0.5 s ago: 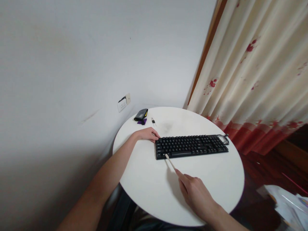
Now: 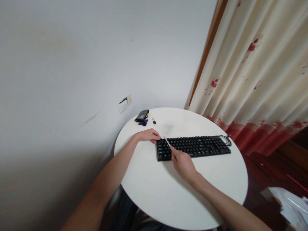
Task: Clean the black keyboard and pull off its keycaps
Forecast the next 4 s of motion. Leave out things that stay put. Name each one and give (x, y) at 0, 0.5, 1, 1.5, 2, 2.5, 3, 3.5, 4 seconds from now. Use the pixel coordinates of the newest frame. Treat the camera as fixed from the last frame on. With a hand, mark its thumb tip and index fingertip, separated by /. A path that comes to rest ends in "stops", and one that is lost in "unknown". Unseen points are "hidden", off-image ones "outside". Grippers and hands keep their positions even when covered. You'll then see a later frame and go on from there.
pale toothbrush: (169, 145) (166, 147) (167, 148) (169, 152) (171, 155) (176, 161) (180, 167) (176, 147) (169, 145)
right hand: (174, 154)/(169, 145) (171, 156)/(167, 148) (172, 159)/(168, 151) (175, 164)/(170, 154) (178, 169)/(173, 157) (185, 177)/(178, 164) (191, 185)/(182, 172) (181, 158)/(176, 150) (172, 153)/(170, 147)

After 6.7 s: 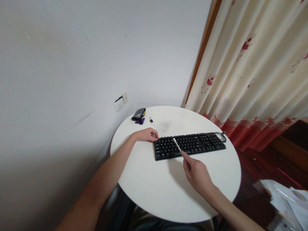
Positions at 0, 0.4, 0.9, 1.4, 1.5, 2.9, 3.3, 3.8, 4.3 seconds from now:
pale toothbrush: (179, 149) (169, 142) (170, 144) (171, 148) (172, 149) (181, 158) (177, 143) (173, 143) (174, 147)
right hand: (186, 161)/(181, 151) (171, 148)/(169, 143) (173, 154)/(170, 148) (177, 160)/(173, 151) (177, 160)/(174, 151) (190, 173)/(183, 162) (182, 151)/(178, 146) (176, 150)/(173, 145) (179, 157)/(176, 150)

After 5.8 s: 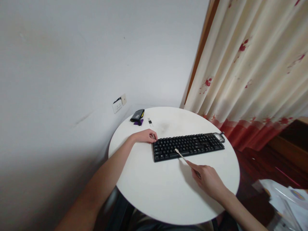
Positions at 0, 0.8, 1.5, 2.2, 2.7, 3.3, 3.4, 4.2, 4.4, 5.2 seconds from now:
pale toothbrush: (183, 157) (176, 142) (175, 146) (181, 152) (186, 157) (193, 156) (191, 150) (180, 144) (179, 145) (185, 153)
right hand: (195, 171)/(186, 161) (180, 148)/(176, 146) (178, 156)/(176, 150) (190, 164)/(184, 156) (196, 168)/(188, 159) (201, 167)/(195, 159) (199, 161)/(193, 154) (183, 152)/(181, 151) (182, 154)/(180, 153) (195, 165)/(190, 157)

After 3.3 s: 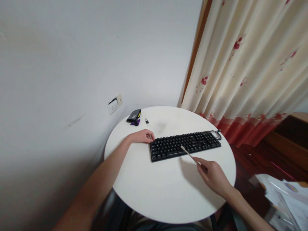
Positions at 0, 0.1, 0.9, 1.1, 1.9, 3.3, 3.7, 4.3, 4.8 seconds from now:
pale toothbrush: (190, 155) (188, 149) (177, 143) (176, 144) (183, 151) (178, 140) (179, 143) (184, 149) (190, 155)
right hand: (198, 165)/(191, 157) (196, 159)/(190, 152) (181, 150)/(178, 150) (179, 153)/(177, 152) (192, 163)/(187, 155) (182, 144)/(179, 142) (182, 150)/(179, 147) (192, 158)/(187, 151) (200, 165)/(193, 158)

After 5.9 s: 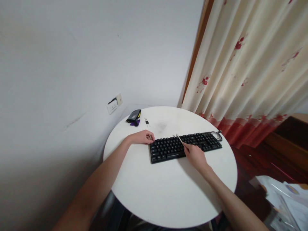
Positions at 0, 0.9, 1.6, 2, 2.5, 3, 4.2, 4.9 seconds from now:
pale toothbrush: (181, 142) (187, 151) (194, 158) (196, 160) (188, 142) (184, 141) (199, 159) (193, 142)
right hand: (186, 147)/(182, 143) (195, 160)/(191, 154) (203, 170)/(197, 162) (206, 173)/(200, 166) (192, 146)/(187, 144) (189, 147)/(185, 145) (209, 168)/(203, 163) (201, 150)/(196, 144)

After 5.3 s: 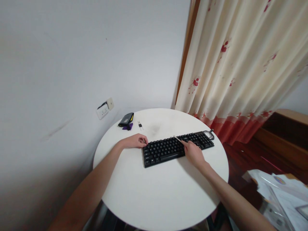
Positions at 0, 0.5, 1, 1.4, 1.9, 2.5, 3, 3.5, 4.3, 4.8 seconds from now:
pale toothbrush: (180, 141) (182, 144) (188, 149) (192, 153) (195, 155) (182, 138) (185, 144) (190, 147) (193, 155) (194, 142)
right hand: (185, 146)/(181, 141) (190, 150)/(185, 145) (198, 157)/(192, 151) (202, 163)/(195, 156) (206, 165)/(199, 158) (187, 142)/(183, 139) (192, 151)/(188, 145) (199, 156)/(194, 149) (200, 167)/(195, 158) (200, 150)/(196, 144)

